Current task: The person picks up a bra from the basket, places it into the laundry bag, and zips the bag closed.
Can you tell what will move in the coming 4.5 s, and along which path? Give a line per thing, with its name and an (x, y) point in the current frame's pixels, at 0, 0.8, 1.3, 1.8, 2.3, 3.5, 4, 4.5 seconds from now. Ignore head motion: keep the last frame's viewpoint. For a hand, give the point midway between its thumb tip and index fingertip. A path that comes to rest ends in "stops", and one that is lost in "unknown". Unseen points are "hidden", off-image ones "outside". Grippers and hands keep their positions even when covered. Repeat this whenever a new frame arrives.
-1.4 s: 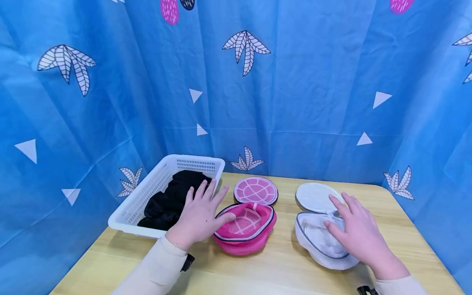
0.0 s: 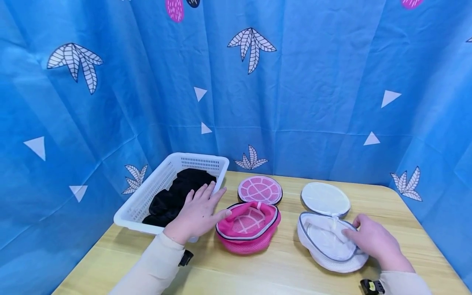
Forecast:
black bra: (164, 208) (164, 208) (164, 208) (164, 208) (181, 214) (181, 221) stops

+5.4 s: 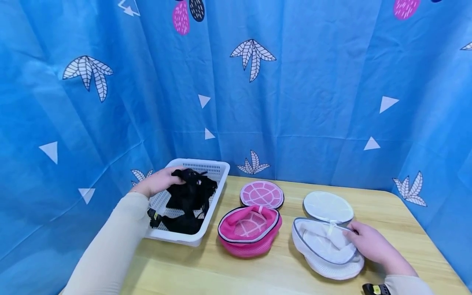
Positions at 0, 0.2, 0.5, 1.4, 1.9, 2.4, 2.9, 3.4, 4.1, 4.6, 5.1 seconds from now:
black bra: (186, 197) (187, 197) (183, 200) (189, 221) (189, 221) (186, 217) (197, 198) (236, 199) (301, 201) (320, 213) (324, 225)
white mesh laundry bag: (327, 246) (327, 246) (327, 246) (326, 246) (326, 245) (324, 245) (322, 246) (321, 246) (318, 244) (321, 251) (327, 251)
left hand: (185, 175) (183, 168) (186, 182) (190, 219) (192, 222) (192, 205) (193, 188) (229, 189) (290, 188) (309, 207) (311, 220)
right hand: (345, 235) (345, 235) (344, 235) (343, 236) (342, 236) (341, 236) (338, 235) (337, 235) (333, 223) (337, 221) (341, 215)

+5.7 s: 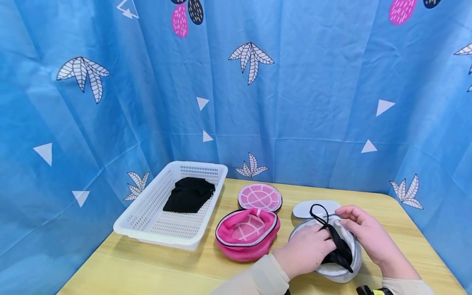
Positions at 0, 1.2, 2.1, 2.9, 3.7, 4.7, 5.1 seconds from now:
black bra: (339, 249) (330, 243) (335, 249) (337, 246) (325, 249) stops
left hand: (329, 249) (320, 246) (336, 261) (330, 244) (293, 222) (300, 208) (295, 210)
right hand: (337, 216) (338, 216) (337, 217) (341, 219) (345, 217) stops

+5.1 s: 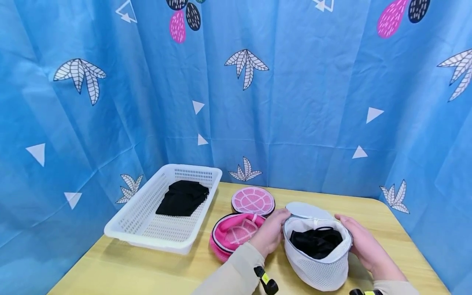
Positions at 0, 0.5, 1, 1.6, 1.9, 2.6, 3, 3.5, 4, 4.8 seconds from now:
left hand: (288, 213) (285, 211) (286, 208) (295, 205) (295, 206) (293, 218) (291, 217) (304, 219) (311, 227) (313, 230)
right hand: (337, 219) (334, 214) (339, 208) (339, 213) (338, 217) (333, 216) (331, 218) (329, 219) (320, 220) (314, 224)

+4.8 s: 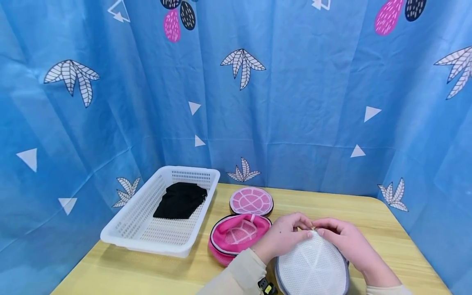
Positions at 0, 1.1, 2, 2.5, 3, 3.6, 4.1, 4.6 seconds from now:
white mesh laundry bag: (312, 263) (310, 263) (316, 253) (321, 258) (320, 259) (316, 262) (313, 264) (311, 264)
left hand: (311, 232) (310, 233) (298, 217) (303, 225) (305, 228) stops
right hand: (313, 225) (315, 230) (332, 214) (330, 215) (325, 216) (315, 222) (312, 224) (312, 226)

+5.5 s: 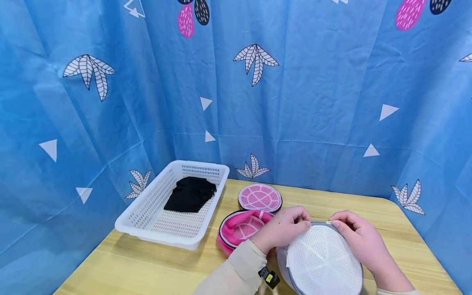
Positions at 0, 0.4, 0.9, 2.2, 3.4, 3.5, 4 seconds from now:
white mesh laundry bag: (322, 259) (322, 263) (319, 269) (320, 262) (313, 270) (314, 270) (310, 267)
left hand: (308, 226) (316, 230) (316, 233) (309, 225) (314, 239) (313, 239) (309, 232)
right hand: (329, 219) (326, 223) (321, 227) (329, 220) (315, 231) (315, 232) (320, 230)

